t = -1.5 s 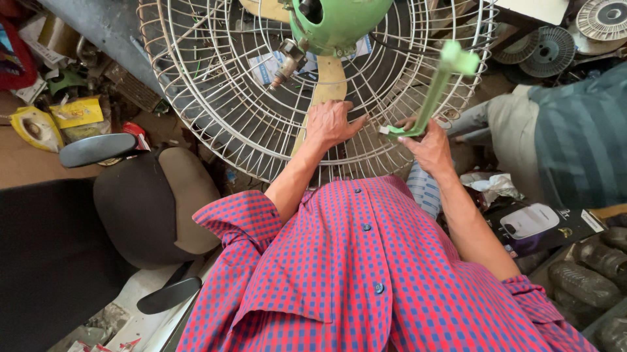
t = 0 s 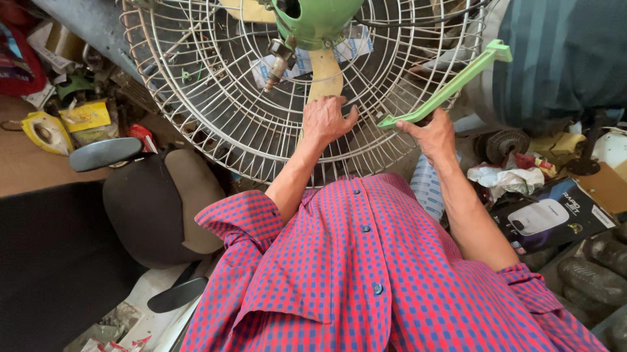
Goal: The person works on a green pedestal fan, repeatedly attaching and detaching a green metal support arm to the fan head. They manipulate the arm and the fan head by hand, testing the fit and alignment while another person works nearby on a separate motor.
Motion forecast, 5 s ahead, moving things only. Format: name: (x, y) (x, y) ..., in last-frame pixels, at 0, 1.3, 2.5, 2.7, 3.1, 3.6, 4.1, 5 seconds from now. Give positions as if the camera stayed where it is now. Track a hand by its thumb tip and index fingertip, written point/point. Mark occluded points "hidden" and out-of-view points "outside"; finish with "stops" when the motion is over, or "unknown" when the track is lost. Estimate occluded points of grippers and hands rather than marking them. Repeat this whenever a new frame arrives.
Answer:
green metal support arm: (452, 88) (452, 79) (388, 67) (389, 66) (394, 71) (382, 76) (381, 75) (377, 82)
left hand: (354, 108)/(343, 100) (352, 106)/(340, 97) (354, 109)/(342, 100) (354, 110)/(343, 100) (357, 112)/(345, 102) (366, 129)/(340, 113) (370, 134)/(348, 105) (369, 128)/(346, 109)
right hand: (398, 125)/(413, 114) (402, 127)/(415, 107) (390, 115)/(391, 84) (391, 117)/(389, 91) (394, 122)/(393, 91) (392, 124)/(387, 93) (389, 124)/(382, 97) (391, 122)/(383, 109)

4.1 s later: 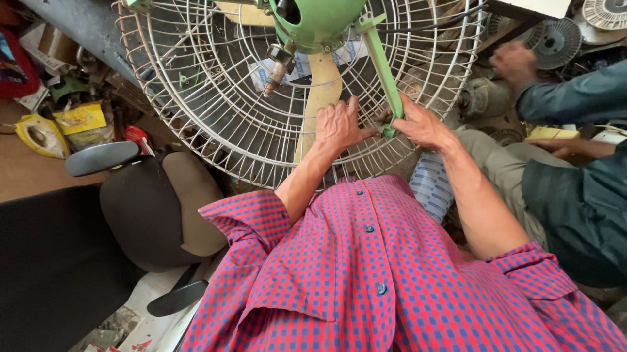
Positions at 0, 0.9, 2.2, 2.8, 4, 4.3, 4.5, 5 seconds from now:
green metal support arm: (384, 74) (380, 81) (417, 82) (393, 77) (416, 83) (409, 78) (413, 81) (419, 81)
left hand: (375, 133)/(352, 106) (373, 127)/(350, 109) (355, 126)/(348, 112) stops
right hand: (394, 123)/(386, 95) (396, 120)/(387, 108) (404, 130)/(411, 114) (391, 125)/(399, 107) (406, 131)/(405, 111) (395, 117)/(399, 105) (393, 117)/(399, 106) (390, 126)/(403, 107)

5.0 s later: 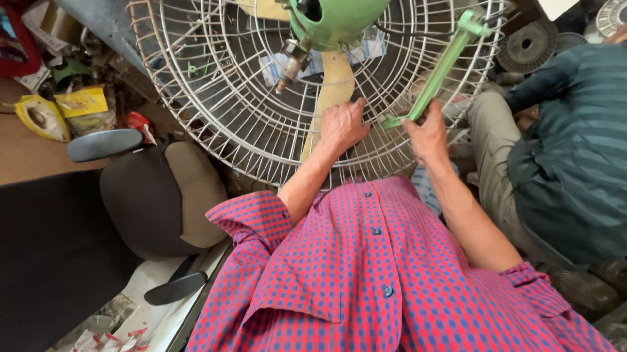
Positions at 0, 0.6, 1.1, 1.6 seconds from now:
green metal support arm: (438, 75) (460, 71) (468, 66) (479, 68)
left hand: (366, 123)/(360, 107) (370, 127)/(363, 110) (388, 138)/(393, 96) (391, 141)/(405, 97)
right hand: (403, 122)/(418, 102) (428, 124)/(435, 103) (431, 126)/(441, 99) (442, 126)/(449, 91)

